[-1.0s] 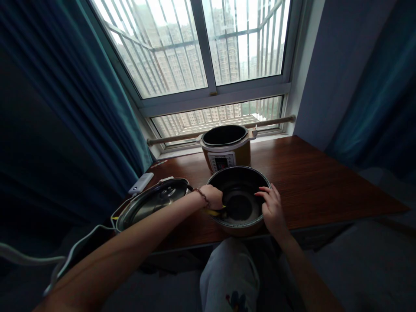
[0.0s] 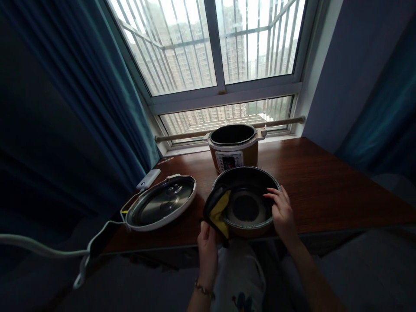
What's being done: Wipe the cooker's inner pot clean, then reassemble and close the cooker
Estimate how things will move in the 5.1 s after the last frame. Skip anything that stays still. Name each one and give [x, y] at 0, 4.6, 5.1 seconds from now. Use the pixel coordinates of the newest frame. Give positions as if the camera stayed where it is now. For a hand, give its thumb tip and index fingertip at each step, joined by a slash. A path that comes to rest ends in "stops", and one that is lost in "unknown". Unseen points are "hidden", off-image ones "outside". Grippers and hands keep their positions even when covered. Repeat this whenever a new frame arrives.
gold inner pot: [247, 201] hidden [239, 197]

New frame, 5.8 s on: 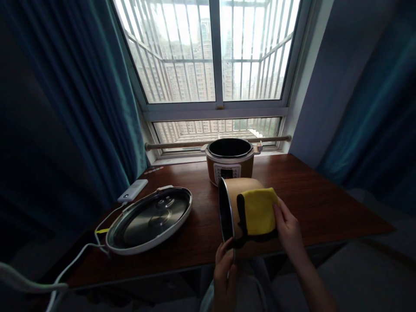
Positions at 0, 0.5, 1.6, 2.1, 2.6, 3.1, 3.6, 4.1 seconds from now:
yellow cloth with black trim: [258, 214] [263, 224] [256, 226] [255, 221] [265, 228] [265, 231] [262, 227] [244, 218]
left hand: [233, 263]/[236, 250] [229, 258]/[235, 244] [238, 255]/[238, 245] unknown
right hand: [275, 207]/[271, 195] [281, 222]/[279, 207] [258, 221]/[254, 203] [262, 213]/[255, 196] [283, 219]/[281, 201] [284, 222]/[283, 204] [269, 224]/[266, 203] [249, 213]/[237, 197]

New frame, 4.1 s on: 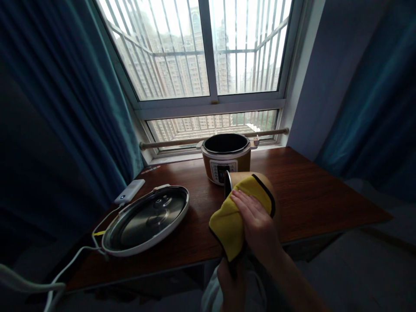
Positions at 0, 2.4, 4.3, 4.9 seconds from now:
yellow cloth with black trim: [239, 217] [260, 216] [244, 215] [268, 197]
right hand: [244, 211]/[231, 195] [272, 203]/[266, 189] [244, 210]/[235, 199] [283, 188]/[276, 183]

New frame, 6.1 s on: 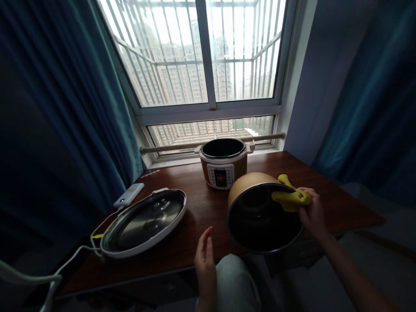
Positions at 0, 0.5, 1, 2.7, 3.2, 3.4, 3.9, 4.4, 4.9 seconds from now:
gold inner pot: [265, 212] [261, 217] [236, 212] [233, 208] [238, 207] [237, 205] [236, 204] [240, 208] [240, 207]
yellow cloth with black trim: [291, 195] [288, 190] [255, 173] [228, 213] [238, 218] [238, 215] [236, 213] [231, 218] [231, 221]
left hand: [209, 238]/[210, 229] [229, 218]/[226, 206] [221, 228]/[211, 217] [202, 237]/[203, 226] [250, 214]/[243, 194] [250, 210]/[243, 191] [244, 206]/[242, 189] [236, 206]/[231, 189] [236, 217]/[231, 199]
right hand: [299, 202]/[301, 192] [289, 197]/[293, 189] [257, 179]/[258, 171] [223, 220]/[223, 211] [259, 198]/[256, 186] [256, 210]/[251, 203] [256, 217]/[247, 208] [257, 207]/[250, 203] [257, 202]/[248, 198]

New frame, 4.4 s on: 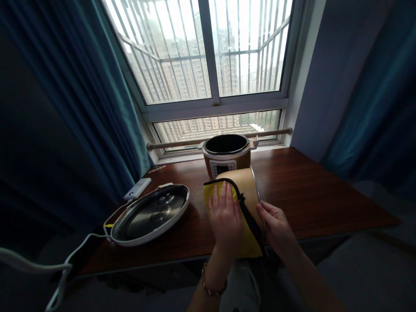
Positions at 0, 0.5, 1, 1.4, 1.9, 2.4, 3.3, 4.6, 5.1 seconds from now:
yellow cloth with black trim: [231, 214] [231, 217] [227, 218] [242, 218] [227, 222] [237, 226] [226, 225] [228, 226] [239, 226]
left hand: [235, 202]/[231, 185] [236, 214]/[231, 196] [232, 216]/[224, 199] [257, 224]/[256, 207] [234, 223]/[224, 207] [250, 231]/[247, 214] [230, 226]/[218, 212] [231, 227]/[218, 214] [251, 236]/[254, 220]
right hand: [257, 204]/[249, 200] [256, 199]/[248, 195] [258, 204]/[249, 204] [256, 190]/[250, 196] [255, 191]/[247, 191] [255, 204]/[248, 206] [258, 203]/[253, 199] [259, 196]/[252, 197] [257, 202]/[251, 203]

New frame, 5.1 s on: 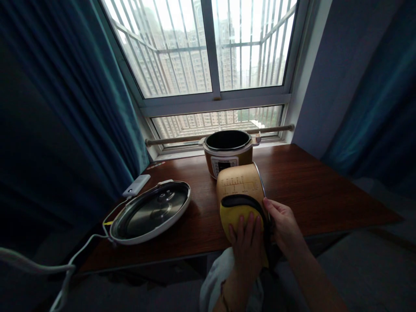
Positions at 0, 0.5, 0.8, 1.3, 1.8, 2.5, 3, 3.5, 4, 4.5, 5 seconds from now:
yellow cloth with black trim: [243, 224] [231, 224] [231, 225] [238, 222] [230, 219] [239, 223] [230, 221] [233, 227] [246, 221] [231, 220] [231, 220]
left hand: [255, 234]/[259, 219] [237, 227]/[225, 213] [227, 225]/[214, 214] [249, 230]/[248, 213] [240, 226]/[230, 210] [252, 230]/[251, 213] [241, 229]/[233, 213] [230, 225]/[218, 215] [260, 235]/[264, 220] [242, 227]/[233, 211] [239, 225]/[228, 211]
right hand: [264, 201]/[256, 202] [261, 186]/[254, 190] [263, 197]/[257, 191] [261, 211]/[256, 204] [262, 197]/[258, 193] [267, 205]/[261, 206] [265, 189]/[258, 191] [268, 200]/[262, 196] [268, 204]/[264, 201] [264, 188]/[259, 188] [267, 207]/[262, 204]

